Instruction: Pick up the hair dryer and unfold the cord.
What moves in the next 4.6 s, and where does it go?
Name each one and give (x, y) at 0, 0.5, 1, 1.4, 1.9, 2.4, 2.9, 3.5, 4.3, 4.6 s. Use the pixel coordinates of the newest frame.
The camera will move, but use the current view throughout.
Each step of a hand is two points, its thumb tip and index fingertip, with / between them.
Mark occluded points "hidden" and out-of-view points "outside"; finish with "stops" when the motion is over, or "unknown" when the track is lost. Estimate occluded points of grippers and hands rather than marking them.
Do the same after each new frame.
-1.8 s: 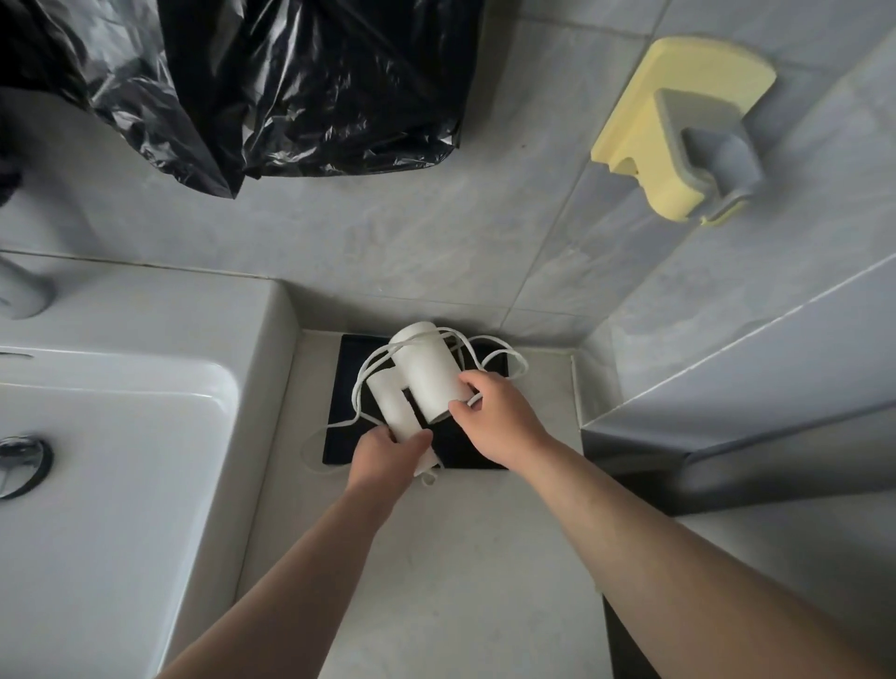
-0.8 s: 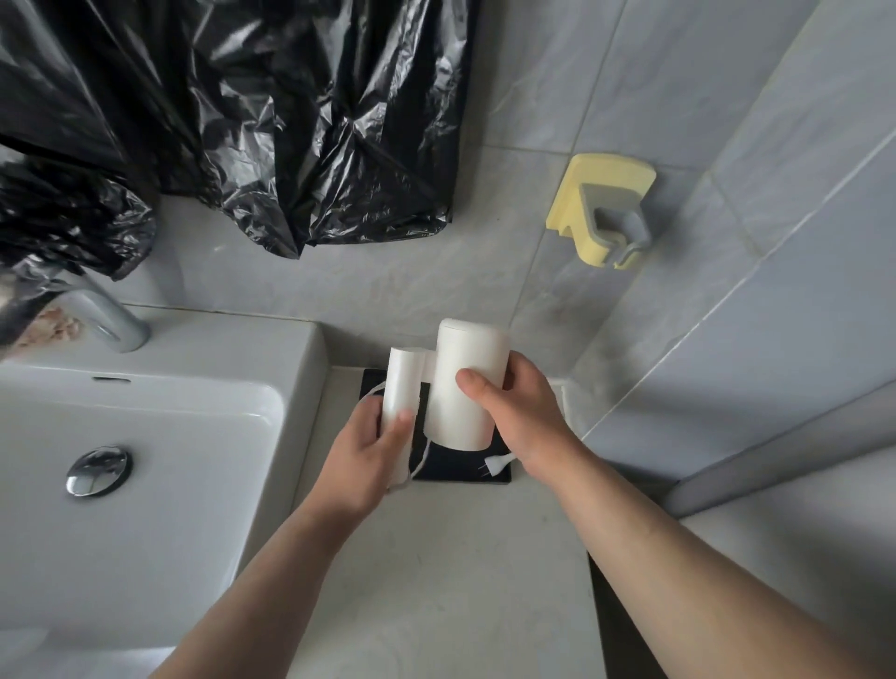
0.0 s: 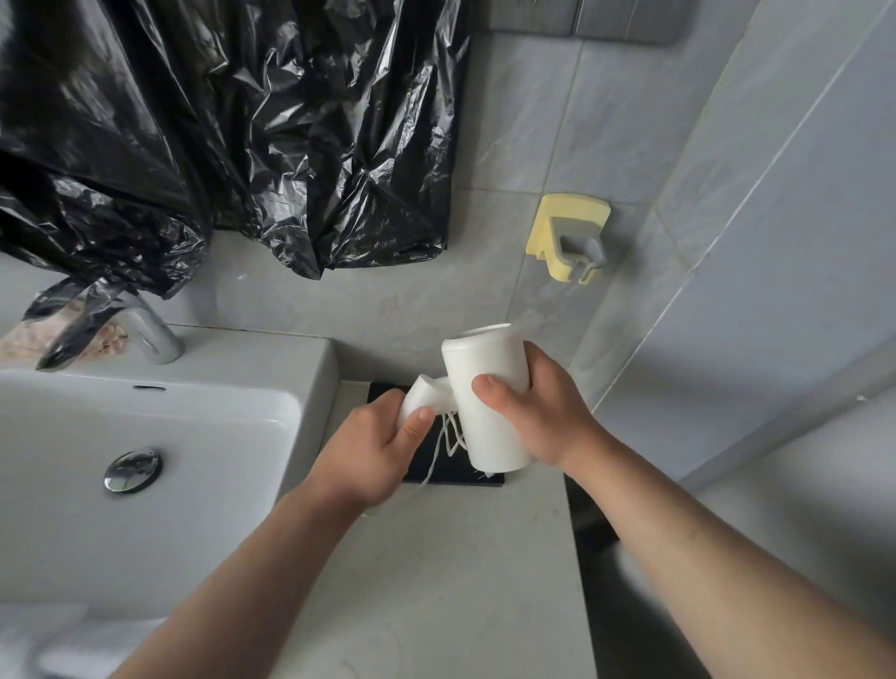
white hair dryer with cord: (470, 395) (473, 391) (461, 361) (442, 351) (352, 292) (244, 313) (273, 358) (310, 348) (403, 361) (473, 422)
left hand: (429, 402)/(401, 432) (437, 399)/(406, 429) (436, 404)/(404, 427) (416, 333)/(402, 278) (284, 294)/(284, 268) (175, 321)/(215, 299) (279, 348)/(303, 346) (289, 342)/(345, 331) (293, 398)/(328, 395) (447, 517)/(448, 355)
right hand: (477, 379)/(484, 359) (477, 357)/(484, 353) (473, 342)/(476, 316) (480, 326)/(482, 292) (453, 436)/(444, 406) (450, 347)/(468, 326) (402, 208)/(398, 202) (410, 314)/(402, 312) (428, 309)/(450, 367) (437, 307)/(468, 350)

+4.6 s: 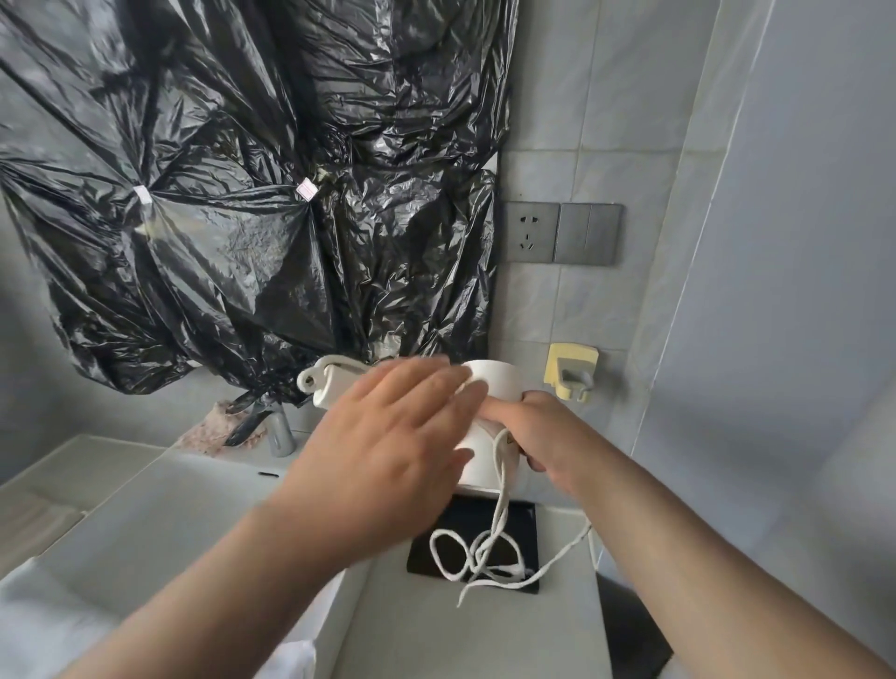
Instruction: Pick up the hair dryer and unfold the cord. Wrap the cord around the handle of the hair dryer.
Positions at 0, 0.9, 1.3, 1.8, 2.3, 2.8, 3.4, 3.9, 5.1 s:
white hair dryer with cord: (479, 437) (458, 326) (427, 323) (383, 384) (384, 500) (322, 502) (349, 678) outside outside
left hand: (461, 447)/(464, 393) (446, 342)/(414, 382) (417, 345)/(419, 384) (365, 405)/(377, 441) (366, 512)/(382, 551) (303, 540)/(335, 556) outside outside outside
right hand: (467, 391)/(484, 418) (500, 487)/(505, 448) (487, 576)/(504, 621) (463, 658)/(485, 678) (399, 665)/(420, 580) (480, 664)/(463, 656) outside outside outside

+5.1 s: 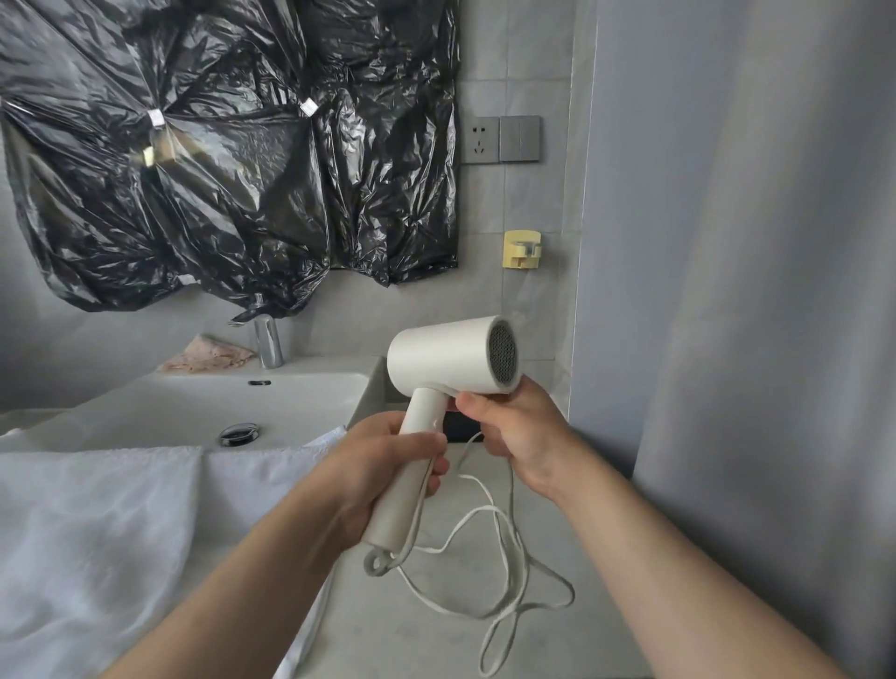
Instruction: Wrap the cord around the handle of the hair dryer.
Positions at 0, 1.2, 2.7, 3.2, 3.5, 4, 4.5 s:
white hair dryer with cord: (441, 370) (464, 371) (440, 377) (432, 372) (446, 368) (459, 379) (453, 410)
left hand: (448, 447)/(446, 441) (457, 433)/(412, 440) (439, 420)/(461, 464) (431, 407)/(466, 450) (439, 410)/(478, 453) (448, 415)/(478, 484) (461, 460)/(441, 358)
right hand: (454, 398)/(452, 385) (451, 405)/(458, 396) (466, 394)/(483, 398) (464, 399)/(458, 403) (475, 391)/(466, 404) (482, 393)/(478, 418) (462, 436)/(454, 444)

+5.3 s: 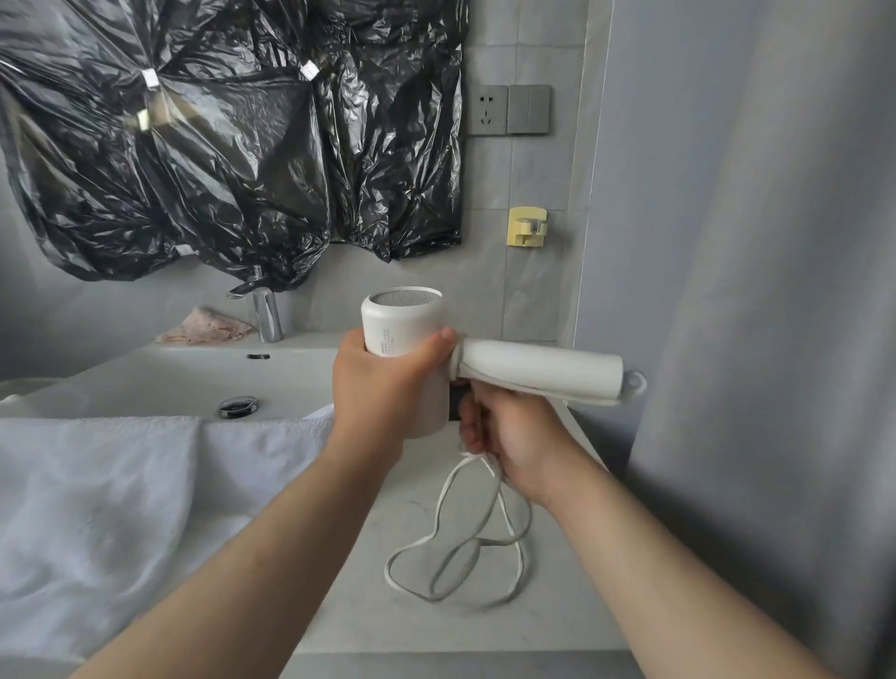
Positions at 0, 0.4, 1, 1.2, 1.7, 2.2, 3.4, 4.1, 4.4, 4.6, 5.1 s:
white hair dryer with cord: (431, 336) (413, 329) (422, 337) (420, 345) (436, 365) (439, 378) (454, 375) (465, 368) (447, 368) (424, 359) (393, 363)
left hand: (450, 331)/(424, 344) (441, 320)/(384, 321) (451, 344)/(406, 320) (451, 352)/(398, 314) (447, 384)/(414, 326) (447, 401)/(421, 330) (475, 408)/(453, 316) (503, 425)/(456, 303) (485, 418)/(438, 305) (454, 401)/(414, 305) (418, 396)/(376, 311)
right hand: (469, 375)/(462, 390) (440, 388)/(447, 411) (461, 371)/(479, 399) (453, 368)/(477, 350) (478, 384)/(461, 369) (472, 414)/(462, 400) (485, 412)/(476, 405) (502, 379)/(507, 385) (514, 405)/(522, 419) (524, 413)/(551, 440) (549, 408)/(549, 406)

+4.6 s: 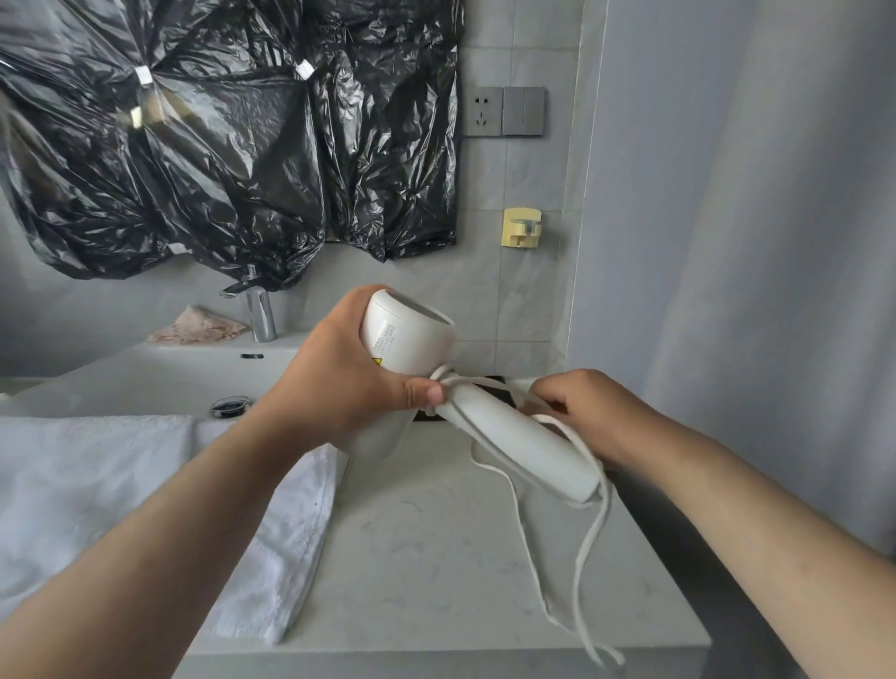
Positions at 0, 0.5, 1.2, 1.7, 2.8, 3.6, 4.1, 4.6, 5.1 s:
white hair dryer with cord: (417, 357) (386, 362) (353, 348) (369, 345) (410, 383) (396, 361) (400, 355) (412, 372) (410, 381)
left hand: (447, 399)/(408, 304) (412, 394)/(370, 309) (386, 368)/(326, 303) (406, 363)/(345, 304) (435, 432)/(403, 315) (423, 340)/(371, 336) (422, 337)/(371, 332) (462, 387)/(374, 322) (451, 394)/(383, 335)
right hand: (517, 411)/(544, 438) (542, 407)/(542, 405) (579, 397)/(573, 393) (554, 411)/(559, 429) (459, 364)/(475, 401) (439, 403)/(449, 438) (467, 381)/(463, 366) (482, 409)/(430, 346) (488, 432)/(435, 375)

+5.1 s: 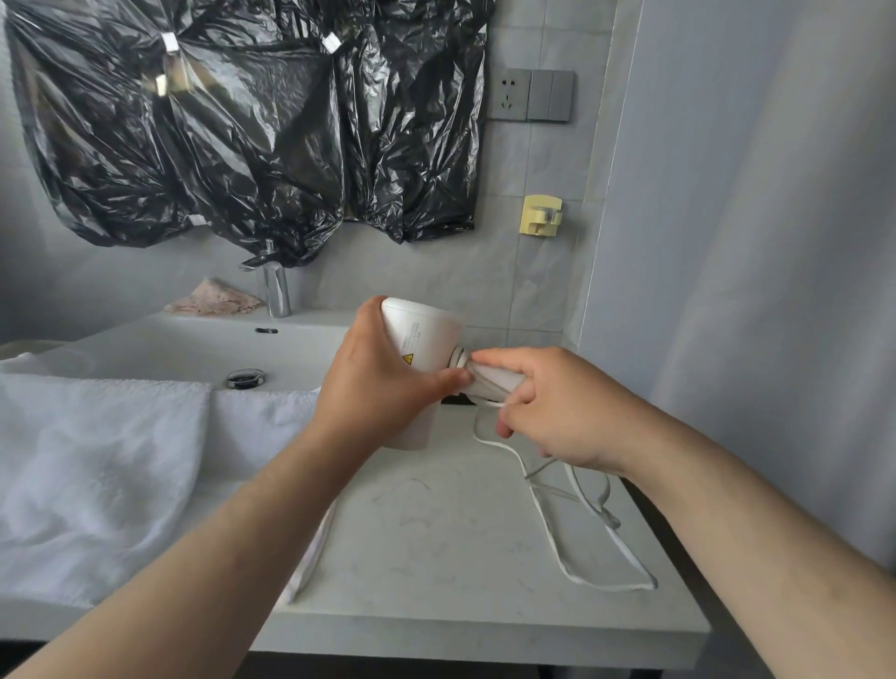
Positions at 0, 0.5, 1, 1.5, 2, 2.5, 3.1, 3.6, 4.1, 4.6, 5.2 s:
white hair dryer with cord: (431, 357) (449, 361) (450, 356) (452, 361) (444, 365) (448, 368) (438, 363) (447, 367) (440, 341) (420, 337) (440, 357)
left hand: (472, 372)/(406, 310) (478, 391)/(431, 330) (457, 379)/(431, 315) (481, 417)/(418, 281) (474, 401)/(430, 307) (464, 425)/(435, 276) (449, 441)/(445, 278) (449, 440)/(461, 273) (475, 397)/(431, 260) (462, 349)/(388, 289) (475, 390)/(404, 277)
right hand: (507, 411)/(456, 352) (484, 390)/(467, 382) (489, 373)/(497, 377) (485, 376)/(497, 386) (491, 394)/(493, 400) (479, 386)/(479, 397) (492, 396)/(476, 391) (469, 399)/(527, 443) (477, 393)/(465, 422) (460, 409)/(448, 416) (476, 412)/(500, 438)

